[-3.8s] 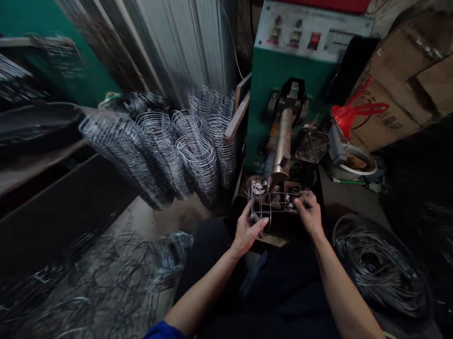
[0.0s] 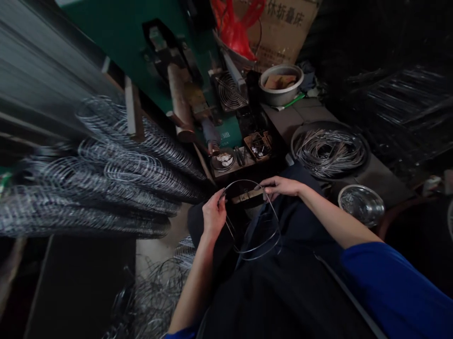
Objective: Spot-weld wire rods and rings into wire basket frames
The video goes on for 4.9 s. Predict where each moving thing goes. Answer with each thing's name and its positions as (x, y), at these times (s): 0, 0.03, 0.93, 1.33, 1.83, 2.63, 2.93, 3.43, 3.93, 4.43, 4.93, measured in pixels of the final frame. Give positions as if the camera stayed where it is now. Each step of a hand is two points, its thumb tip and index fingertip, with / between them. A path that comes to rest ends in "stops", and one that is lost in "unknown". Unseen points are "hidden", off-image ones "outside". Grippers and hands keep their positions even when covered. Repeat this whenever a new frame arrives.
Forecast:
wire basket frame: (252, 221) (252, 221) (255, 220) (255, 218) (258, 217) (242, 200) (239, 198) stops
left hand: (223, 197)/(226, 189) (223, 197)/(225, 189) (226, 194)/(227, 189) (227, 192)/(231, 189) (230, 191)/(233, 186) (205, 167)/(210, 170) (200, 166)/(207, 168) (196, 165)/(204, 168) stops
right hand: (264, 191)/(256, 190) (265, 192)/(258, 191) (249, 181)/(245, 178) (248, 181)/(244, 177) (251, 180)/(248, 176) (229, 156)/(228, 155) (224, 155)/(224, 154) (220, 153)/(222, 153) stops

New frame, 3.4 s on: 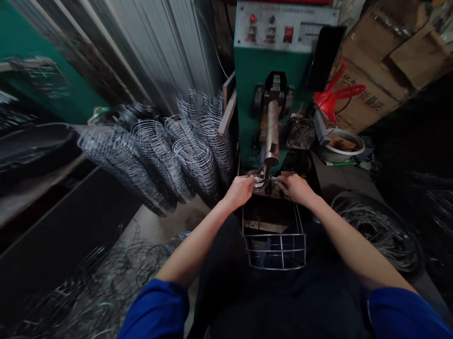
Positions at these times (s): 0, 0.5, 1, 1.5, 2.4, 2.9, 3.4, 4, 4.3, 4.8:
wire basket frame: (274, 231) (274, 231) (275, 231) (276, 232) (270, 246) (327, 239) (282, 225) (264, 214) (258, 211) (252, 204)
left hand: (253, 183)/(256, 188) (252, 183)/(255, 190) (253, 183)/(254, 190) (253, 184)/(255, 189) (256, 191)/(256, 191) (280, 251)/(278, 236) (273, 239)/(269, 233) (261, 231)/(245, 222) (255, 227)/(239, 218) (252, 220)/(236, 211)
right hand: (277, 184)/(275, 183) (276, 183)/(275, 184) (276, 183)/(275, 186) (275, 183)/(274, 186) (280, 192)/(283, 201) (312, 228)/(314, 233) (386, 288)/(391, 297) (377, 256)/(381, 256) (295, 208)/(294, 205) (273, 200)/(268, 198)

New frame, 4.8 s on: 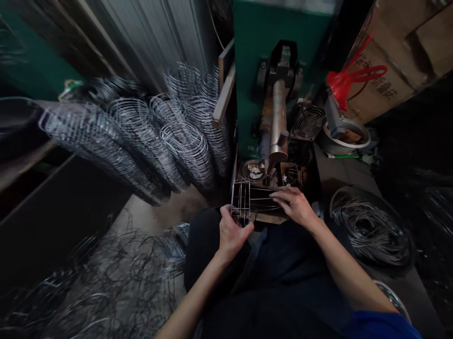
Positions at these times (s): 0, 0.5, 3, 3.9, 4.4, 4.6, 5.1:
wire basket frame: (252, 202) (250, 192) (272, 258) (265, 224) (258, 210) (256, 205) (252, 192)
left hand: (251, 219)/(234, 209) (251, 211)/(233, 203) (256, 282)/(250, 241) (253, 220)/(253, 219) (247, 204)/(247, 207) (244, 200)/(245, 203) (238, 186)/(239, 188)
right hand: (275, 198)/(269, 196) (277, 191)/(267, 187) (384, 260)/(386, 261) (295, 227)/(287, 225) (282, 209)/(274, 204) (282, 204)/(272, 199) (278, 187)/(269, 186)

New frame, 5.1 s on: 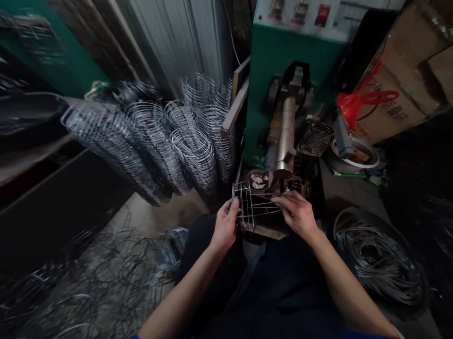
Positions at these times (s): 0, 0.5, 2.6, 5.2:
wire basket frame: (253, 205) (251, 199) (151, 217) hidden
left hand: (240, 198)/(241, 200) (238, 192)/(238, 194) (128, 229)/(127, 223) unknown
right hand: (281, 204)/(272, 201) (277, 197)/(268, 195) (307, 228)/(307, 229) (303, 233)/(299, 226)

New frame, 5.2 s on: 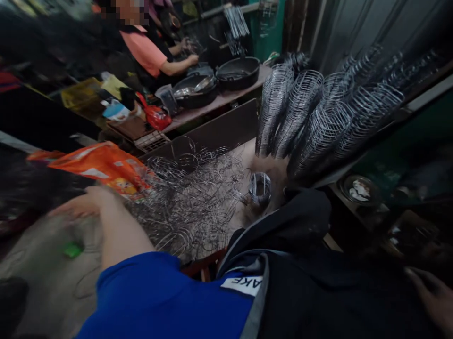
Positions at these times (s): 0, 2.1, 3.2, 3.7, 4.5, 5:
wire basket frame: hidden (302, 169) (365, 200) (374, 198) (392, 195) (398, 193)
U-shaped wire rod: hidden hidden (430, 236) (416, 234) (421, 220) (426, 216)
left hand: (94, 184)/(51, 199) (316, 169)/(304, 165) (363, 216)/(347, 205) (371, 217)/(355, 205) (398, 212)/(374, 200) (408, 208)/(381, 198)
right hand: (408, 274)/(401, 266) outside outside outside outside outside

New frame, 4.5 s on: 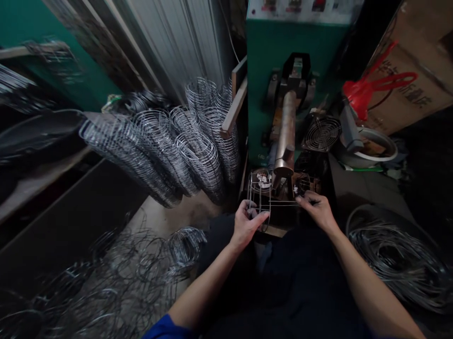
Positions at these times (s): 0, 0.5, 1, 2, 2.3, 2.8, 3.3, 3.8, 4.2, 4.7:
wire basket frame: (260, 198) (261, 193) (263, 189) (265, 185) (264, 189) (266, 188) (264, 187) (263, 203) (260, 205) (262, 201)
U-shaped wire rod: (285, 202) (285, 196) (286, 192) (295, 189) (293, 191) (295, 191) (293, 190) (291, 211) (287, 211) (288, 207)
U-shaped wire rod: hidden hidden hidden hidden hidden hidden hidden (315, 195) (290, 200) (290, 196)
left hand: (268, 212)/(255, 209) (270, 204)/(258, 203) (272, 200)/(259, 199) (275, 204)/(262, 190) (280, 208)/(263, 190) (280, 208)/(263, 191) (279, 207)/(263, 191) (273, 229)/(257, 209) (274, 233)/(257, 211) (275, 227)/(258, 206)
right hand: (297, 198)/(311, 209) (298, 191)/(314, 202) (299, 186)/(315, 197) (347, 206)/(348, 205) (350, 235)/(357, 239) (354, 230)/(360, 235) (416, 241)/(422, 248) (336, 195)/(345, 208) (304, 198)/(316, 209) (303, 193)/(316, 204)

